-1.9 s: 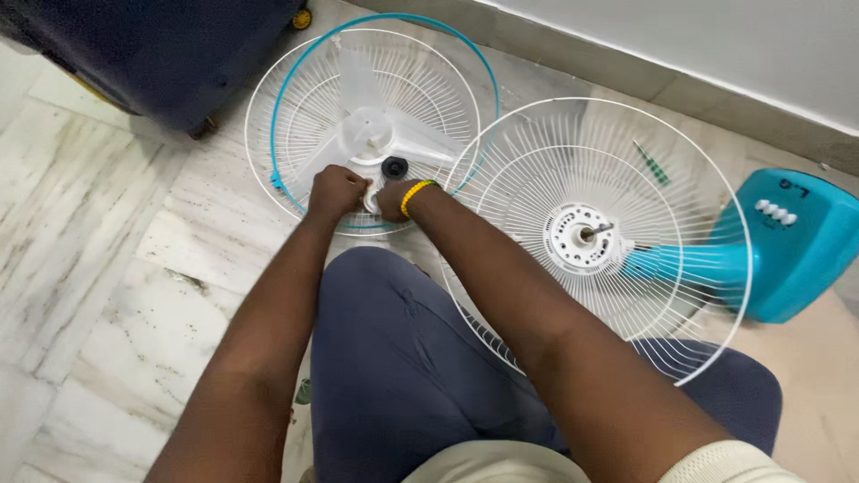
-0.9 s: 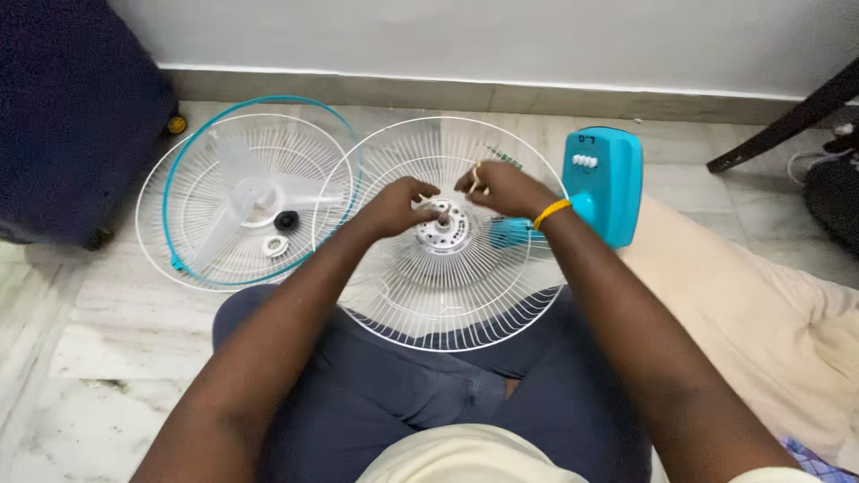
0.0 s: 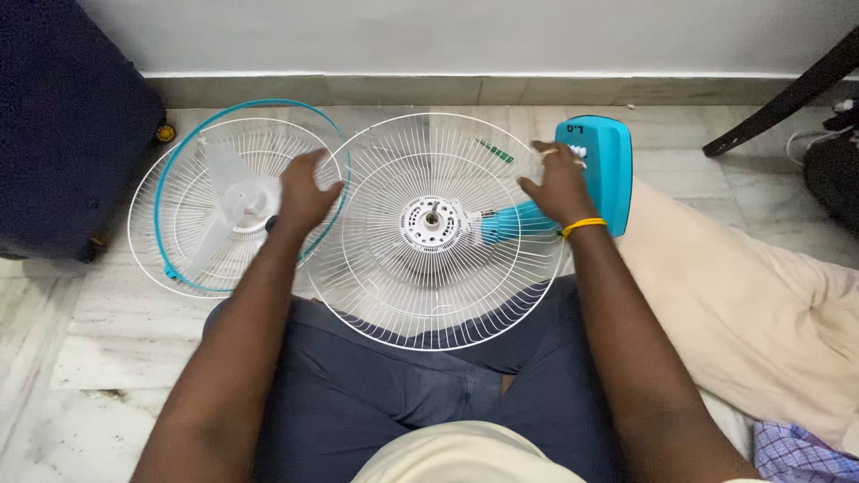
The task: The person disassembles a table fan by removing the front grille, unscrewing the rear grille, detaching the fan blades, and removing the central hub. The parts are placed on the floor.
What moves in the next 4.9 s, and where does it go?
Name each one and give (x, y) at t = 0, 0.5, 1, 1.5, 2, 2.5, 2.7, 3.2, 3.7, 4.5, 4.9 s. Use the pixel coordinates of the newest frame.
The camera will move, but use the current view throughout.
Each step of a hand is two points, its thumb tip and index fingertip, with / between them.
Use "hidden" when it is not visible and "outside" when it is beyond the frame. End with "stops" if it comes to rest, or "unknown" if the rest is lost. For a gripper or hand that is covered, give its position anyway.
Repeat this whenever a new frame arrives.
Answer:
white wire rear fan grille: (432, 225) (434, 223) (417, 169) (285, 130) (230, 155) (226, 178) stops
left hand: (344, 183)/(324, 147) (320, 200)/(337, 204) (267, 150)/(297, 144) (79, 137)/(138, 113) (108, 210)/(123, 203) (117, 229)/(115, 216) (111, 228)/(113, 221) (129, 227)/(100, 225) (195, 160)/(180, 157) (408, 177)/(413, 177) (414, 197)/(417, 169)
right hand: (520, 179)/(532, 144) (552, 197)/(539, 170) (560, 145)/(544, 118) (436, 114)/(419, 105) (341, 120)/(342, 127) (321, 166)/(328, 159) (317, 172)/(325, 164) (302, 193)/(321, 160) (301, 183)/(299, 160) (494, 148)/(491, 139) (500, 158)/(497, 139)

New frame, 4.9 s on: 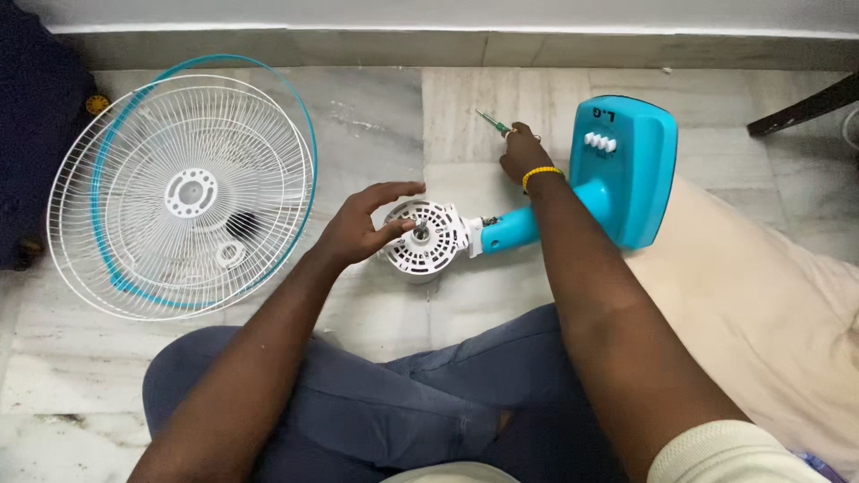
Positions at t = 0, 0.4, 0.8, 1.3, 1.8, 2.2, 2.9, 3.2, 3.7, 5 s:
green-handled screwdriver: (498, 126) (489, 130) (486, 163) (465, 194) (467, 190) (468, 185) (462, 206) (452, 210) (451, 212) (437, 211)
turquoise fan stand with white motor: (523, 225) (523, 225) (523, 225) (523, 225) (523, 225) (542, 245) (543, 232) stops
left hand: (415, 227)/(419, 188) (378, 182)/(379, 146) (394, 202)/(407, 195) (423, 239)/(428, 223) (394, 244)/(401, 234) (399, 287)/(403, 213) (409, 285)/(412, 205) (412, 289)/(417, 201) (411, 293)/(418, 203) (419, 249)/(416, 217)
right hand: (509, 156)/(506, 134) (496, 165)/(501, 155) (488, 187)/(492, 180) (460, 207)/(467, 214) (444, 228)/(458, 234) (454, 196)/(452, 189) (458, 218)/(469, 187) (446, 225)/(452, 195) (444, 229)/(450, 197) (435, 216)/(433, 190)

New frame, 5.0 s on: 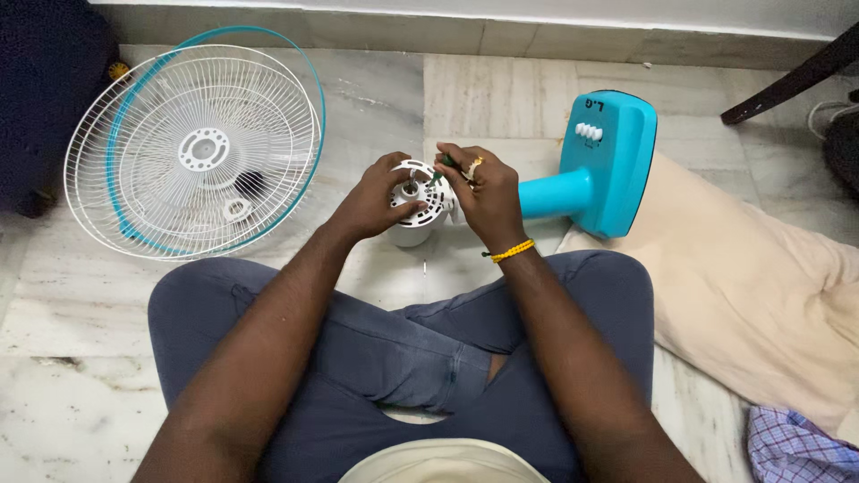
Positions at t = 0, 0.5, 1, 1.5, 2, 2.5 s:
left hand: (422, 209)/(420, 179) (423, 210)/(420, 178) (431, 240)/(417, 157) (431, 244)/(411, 152) (427, 244)/(410, 151) (424, 244)/(411, 151)
right hand: (441, 166)/(440, 140) (442, 171)/(435, 141) (435, 170)/(441, 165) (432, 172)/(442, 165) (434, 181)/(440, 175) (428, 180)/(428, 159)

